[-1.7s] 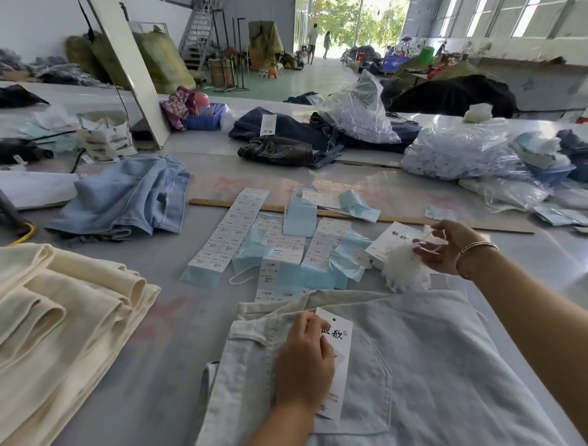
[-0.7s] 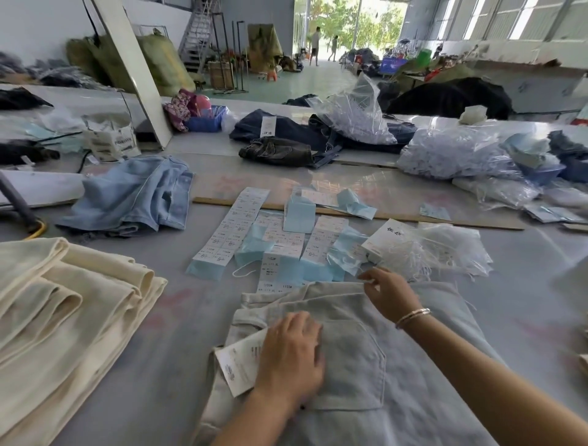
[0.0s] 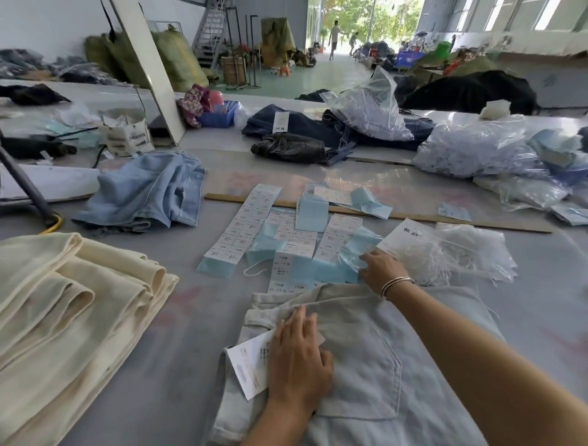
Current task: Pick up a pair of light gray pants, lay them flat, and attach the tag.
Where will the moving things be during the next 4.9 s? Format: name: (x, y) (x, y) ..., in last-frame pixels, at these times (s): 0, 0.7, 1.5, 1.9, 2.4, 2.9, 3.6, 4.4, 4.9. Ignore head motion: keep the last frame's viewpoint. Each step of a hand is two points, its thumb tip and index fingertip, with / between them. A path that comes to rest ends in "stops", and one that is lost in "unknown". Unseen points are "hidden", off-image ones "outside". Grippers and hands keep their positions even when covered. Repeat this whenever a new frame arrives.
light gray pants: (386, 368) (386, 368) (386, 368) (386, 368) (386, 368) (386, 368) (395, 388) (393, 394) (387, 399)
white paper hang tag: (257, 360) (253, 356) (268, 345) (261, 352) (260, 353) (301, 353) (253, 395) (251, 398) (259, 394)
white tag string: (376, 295) (371, 309) (313, 326) (313, 324) (315, 328) (310, 309) (271, 318) (275, 316) (275, 329)
left hand: (321, 362)/(314, 334) (310, 333)/(311, 323) (297, 326)/(305, 325) (303, 324)/(318, 317) (304, 326)/(310, 315) (304, 310)/(300, 304) (262, 310)/(260, 310) (267, 312)/(272, 311) (264, 296)/(264, 302)
right hand: (360, 265)/(361, 258) (373, 302)/(369, 305) (312, 333)/(314, 337) (311, 326)/(314, 331) (314, 333)/(316, 332) (308, 320)/(306, 319) (260, 324)/(271, 346) (272, 319)/(266, 331) (338, 333)/(333, 327)

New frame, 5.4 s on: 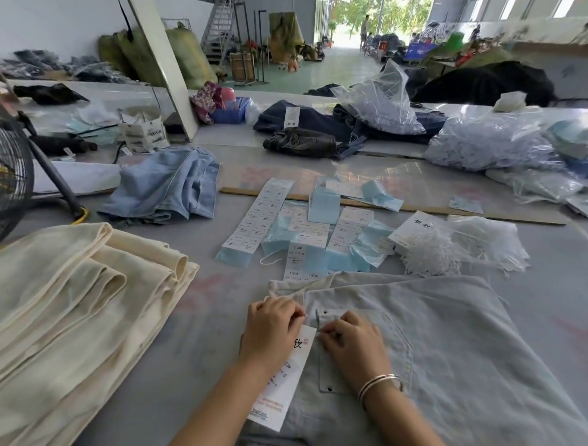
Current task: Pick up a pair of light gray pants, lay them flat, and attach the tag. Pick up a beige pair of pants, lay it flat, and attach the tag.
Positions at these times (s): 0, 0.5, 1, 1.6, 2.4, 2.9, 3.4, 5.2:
white paper hang tag: (285, 379) (285, 379) (284, 380) (283, 379) (284, 377) (279, 371) (280, 367) hidden
white tag string: (313, 329) (313, 320) (313, 322) (311, 323) (311, 320) (307, 311) (305, 314) hidden
left hand: (305, 315)/(305, 316) (308, 322)/(305, 322) (309, 329)/(306, 327) (307, 326)/(308, 323) (306, 319)/(304, 317) (299, 315)/(305, 306) unknown
right hand: (318, 331)/(318, 328) (318, 321)/(316, 321) (316, 322)/(315, 322) (313, 320)/(313, 322) (312, 321)/(314, 322) (308, 319)/(306, 308) unknown

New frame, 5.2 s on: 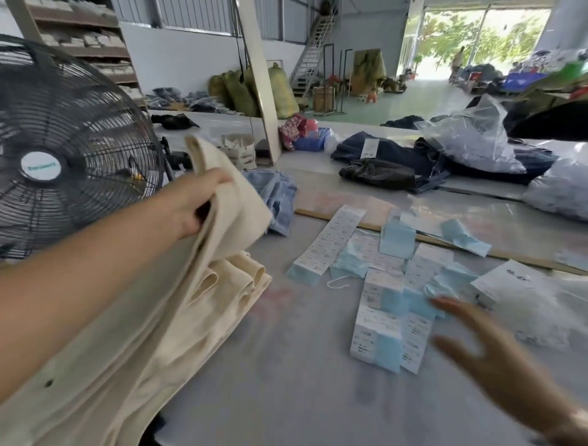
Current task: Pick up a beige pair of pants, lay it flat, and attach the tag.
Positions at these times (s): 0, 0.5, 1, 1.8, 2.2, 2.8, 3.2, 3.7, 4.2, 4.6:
beige pants: hidden (384, 258) (376, 380) (367, 381) (328, 362) (323, 368) (323, 365) (323, 369) (324, 366) (327, 367)

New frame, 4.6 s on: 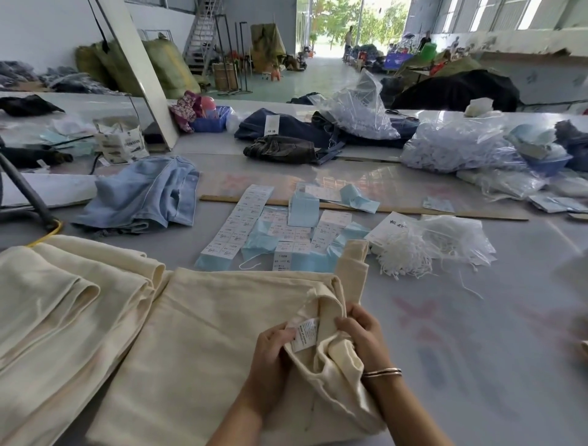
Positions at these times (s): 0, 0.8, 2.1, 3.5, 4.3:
beige pants: (234, 349) (236, 345) (279, 335) stops
white paper hang tag: (390, 230) (390, 230) (390, 223) (278, 283) (294, 279)
left hand: (298, 328)/(311, 330) (306, 343)/(316, 349) (323, 333)/(329, 321) (280, 264)/(283, 267) (289, 270)/(290, 268)
right hand: (334, 323)/(335, 323) (352, 318)/(344, 317) (387, 236)/(386, 239) (300, 262)/(299, 262) (296, 250)/(300, 255)

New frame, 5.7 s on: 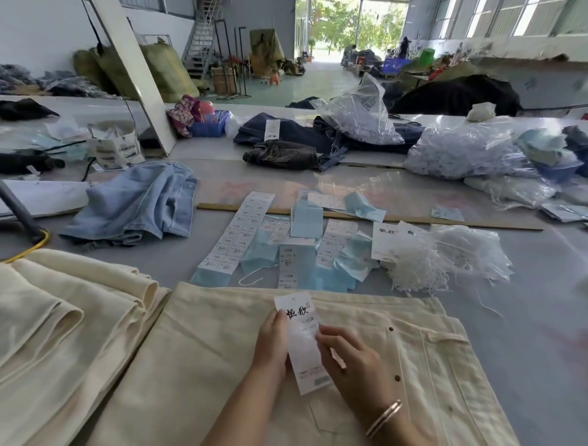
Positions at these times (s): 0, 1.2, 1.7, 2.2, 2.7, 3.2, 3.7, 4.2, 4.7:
white paper hang tag: (304, 343) (329, 338) (326, 342) (325, 338) (325, 338) (325, 338) (319, 345) (324, 323) (313, 341)
white tag string: hidden hidden hidden (380, 253) (379, 263) (343, 268) (361, 275) (357, 289) (336, 318)
small white sticker label: (310, 336) (332, 335) (328, 339) (325, 336) (325, 336) (325, 336) (322, 341) (318, 339) (314, 337)
left hand: (283, 312)/(299, 315) (329, 317)/(315, 284) (323, 319)/(319, 300) (369, 242)/(386, 262) (366, 257)/(371, 266) (335, 258)/(336, 266) (332, 322)/(331, 323) (338, 314)/(322, 286) (313, 316)/(327, 305)
right hand: (320, 342)/(316, 339) (421, 278)/(423, 274) (427, 248)/(423, 252) (382, 246)/(381, 250) (387, 274)/(387, 270) (358, 278)/(344, 292) (364, 263)/(357, 256) (365, 286)/(355, 272) (340, 309)/(338, 310)

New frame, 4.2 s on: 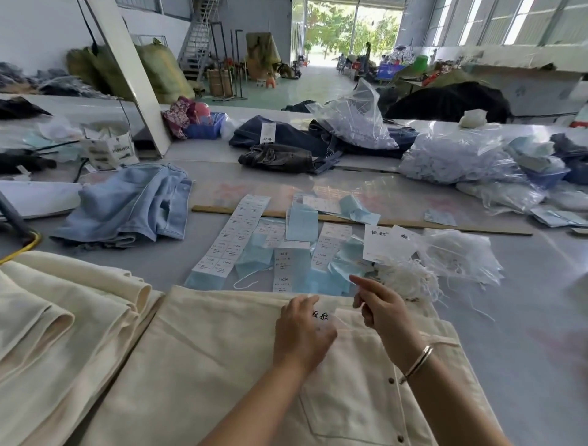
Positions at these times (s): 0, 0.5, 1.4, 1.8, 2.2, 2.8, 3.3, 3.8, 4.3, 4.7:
white paper hang tag: (319, 326) (308, 344) (320, 344) (319, 348) (354, 366) (411, 403) (413, 409) (403, 398) (382, 358) (411, 391)
white tag string: (352, 292) (331, 322) (332, 315) (314, 305) (359, 307) (434, 344) (429, 326) (410, 323) (420, 323) (417, 317)
small white sticker label: (313, 343) (309, 341) (316, 346) (319, 349) (353, 363) (412, 400) (411, 409) (403, 399) (407, 393) (411, 389)
left hand: (332, 317)/(317, 290) (308, 320)/(321, 309) (326, 310)/(329, 308) (317, 303)/(317, 301) (360, 295)/(359, 295) (433, 334)/(426, 324) (424, 327)/(423, 330) (401, 305)/(405, 309) (411, 322)/(412, 322) (408, 321)/(410, 325)
right hand: (359, 289)/(349, 276) (334, 312)/(332, 313) (330, 310)/(327, 309) (364, 301)/(360, 292) (361, 302)/(358, 301) (432, 348)/(436, 361) (428, 330)/(426, 333) (424, 332)/(422, 326) (422, 339)/(417, 318) (429, 315)/(421, 303)

